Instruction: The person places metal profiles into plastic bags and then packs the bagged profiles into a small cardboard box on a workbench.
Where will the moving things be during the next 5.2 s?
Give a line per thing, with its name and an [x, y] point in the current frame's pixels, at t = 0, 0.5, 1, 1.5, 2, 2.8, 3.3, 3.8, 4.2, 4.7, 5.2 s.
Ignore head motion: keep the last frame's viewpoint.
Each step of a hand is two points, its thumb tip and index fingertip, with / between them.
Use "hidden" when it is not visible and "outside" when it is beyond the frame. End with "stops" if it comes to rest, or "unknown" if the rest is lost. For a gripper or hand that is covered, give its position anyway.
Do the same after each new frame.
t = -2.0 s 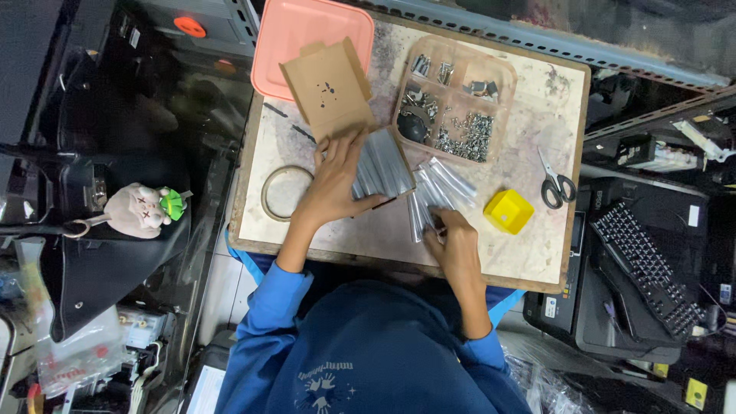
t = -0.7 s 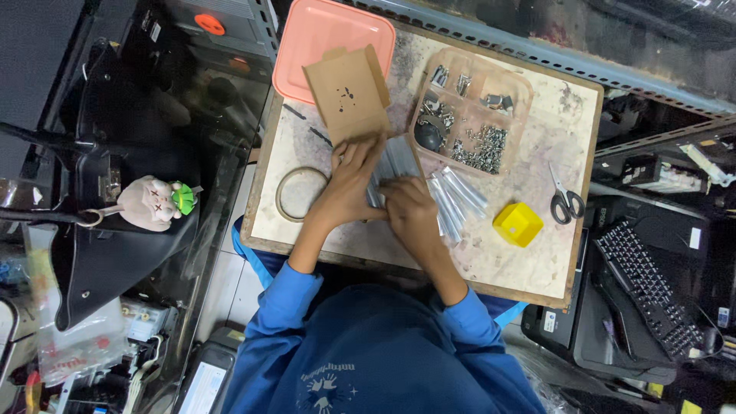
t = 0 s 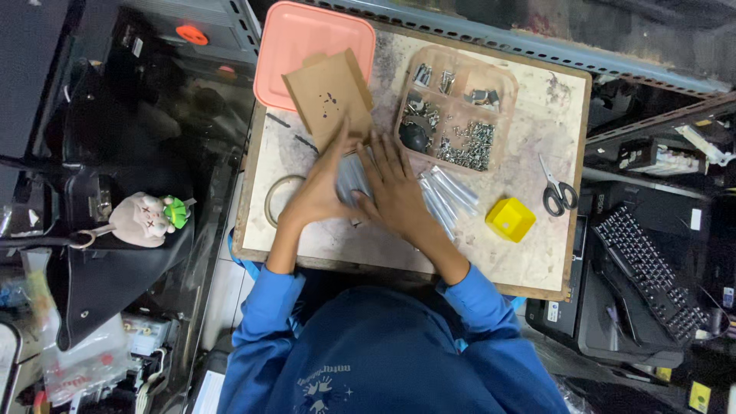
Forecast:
bagged metal profile: hidden hidden [418, 235] [419, 220] [422, 209] [357, 186] hidden hidden hidden hidden hidden
bagged metal profile: [412, 230] [412, 230] [412, 230] [412, 230] [412, 230] [412, 230] [412, 230] [412, 230] [409, 226] [423, 211] [346, 181]
left hand: [378, 219]/[348, 115] [353, 136]/[373, 129] [359, 147]/[370, 130] [357, 148]/[370, 136] [353, 143]/[370, 141] [353, 140]/[371, 140] [359, 145]/[370, 134] [351, 146]/[351, 108] [352, 146]/[365, 131] [339, 136]/[366, 139] [338, 140]/[368, 142]
right hand: [349, 191]/[356, 145] [358, 193]/[358, 149] [400, 188]/[401, 146] [412, 234]/[425, 223] [423, 231]/[427, 217] [356, 191]/[361, 181] [375, 166]/[378, 135] [344, 174]/[352, 130] [404, 226]/[414, 214] [420, 234]/[429, 222] [344, 196]/[346, 194]

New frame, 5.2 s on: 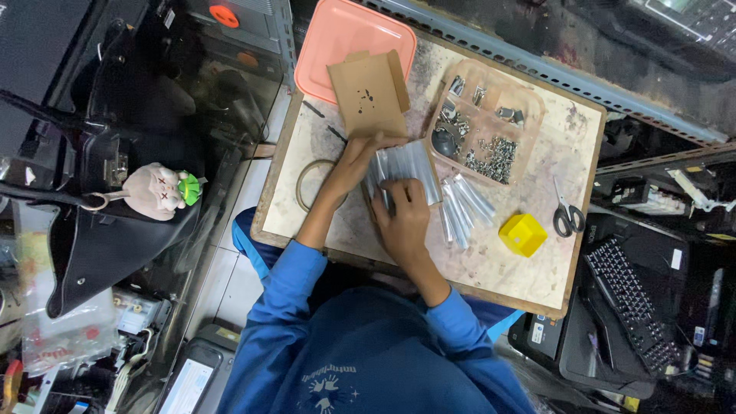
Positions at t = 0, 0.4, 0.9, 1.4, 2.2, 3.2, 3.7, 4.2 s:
left hand: [381, 133]/[406, 140] [396, 140]/[411, 132] [396, 145]/[406, 140] [361, 143]/[340, 134] [372, 183]/[359, 141] [401, 228]/[383, 172] [409, 210]/[397, 162] [403, 208]/[394, 168]
right hand: [379, 189]/[382, 187] [406, 162]/[412, 158] [412, 85]/[410, 64] [435, 121]/[436, 107] [441, 157]/[435, 140] [433, 208]/[438, 161] [416, 212]/[428, 165] [415, 205]/[428, 170]

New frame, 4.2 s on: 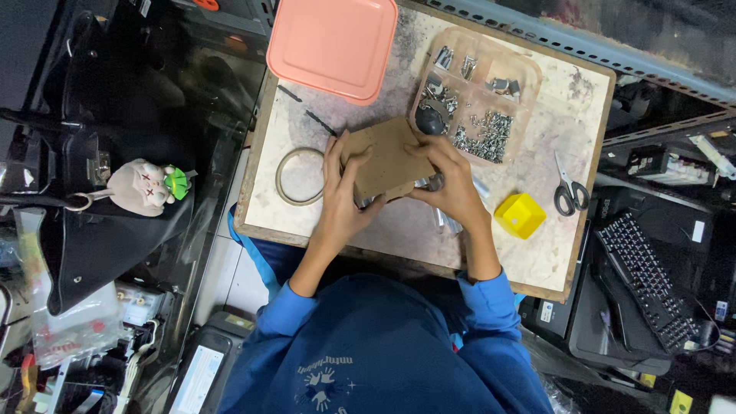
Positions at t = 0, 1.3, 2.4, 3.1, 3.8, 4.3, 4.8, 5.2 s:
bunch of bagged metal profiles: hidden hidden hidden hidden [406, 158] [402, 156] [422, 134] [437, 156]
left hand: [385, 194]/[371, 152] [383, 197]/[382, 171] [397, 211]/[392, 187] [403, 203]/[399, 162] [334, 84]/[348, 82] [324, 91]/[325, 75] [319, 98]/[331, 78] [319, 100]/[334, 84]
right hand: [396, 191]/[408, 153] [398, 192]/[399, 162] [412, 194]/[416, 180] [406, 183]/[404, 173] [407, 186]/[413, 162] [384, 174]/[403, 122] [416, 152]/[428, 122] [433, 169]/[442, 135]

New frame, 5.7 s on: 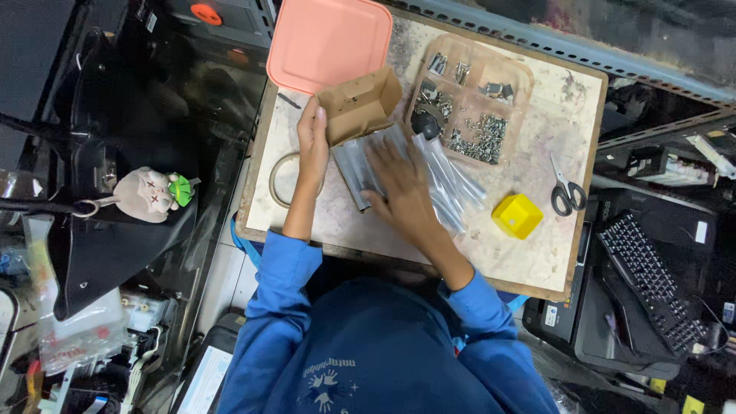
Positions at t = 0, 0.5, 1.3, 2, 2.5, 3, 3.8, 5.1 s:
left hand: [316, 107]/[332, 89] [334, 126]/[348, 101] [384, 193]/[328, 158] [377, 187]/[352, 133] [372, 157]/[376, 121] [403, 207]/[383, 130] [399, 201]/[385, 132] [397, 191]/[382, 142]
right hand: [356, 192]/[364, 147] [367, 212]/[373, 164] [413, 144]/[410, 128] [399, 134]/[404, 123] [388, 144]/[403, 124] [386, 143]/[394, 115] [373, 82]/[375, 53] [412, 119]/[402, 107]

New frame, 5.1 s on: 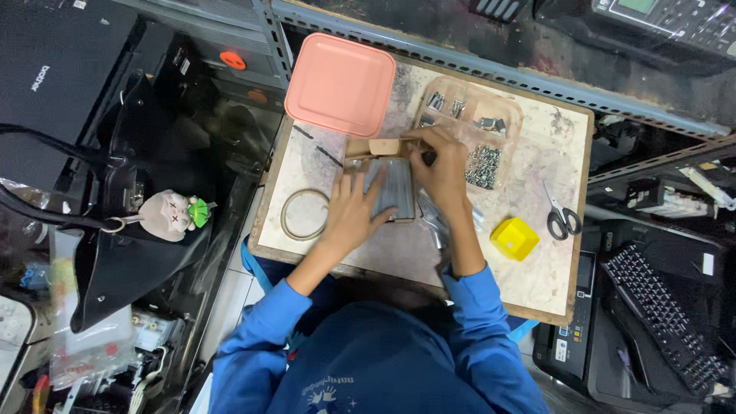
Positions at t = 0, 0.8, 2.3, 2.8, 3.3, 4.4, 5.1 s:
left hand: [398, 212]/[384, 168] [405, 215]/[388, 168] [349, 215]/[362, 203] [367, 227]/[367, 210] [373, 213]/[380, 210] [373, 222]/[376, 223] [361, 197]/[339, 170]
right hand: [410, 146]/[401, 136] [430, 116]/[404, 105] [413, 209]/[404, 207] [399, 219]/[398, 209] [395, 213]/[393, 207] [387, 214]/[386, 217] [410, 194]/[414, 176]

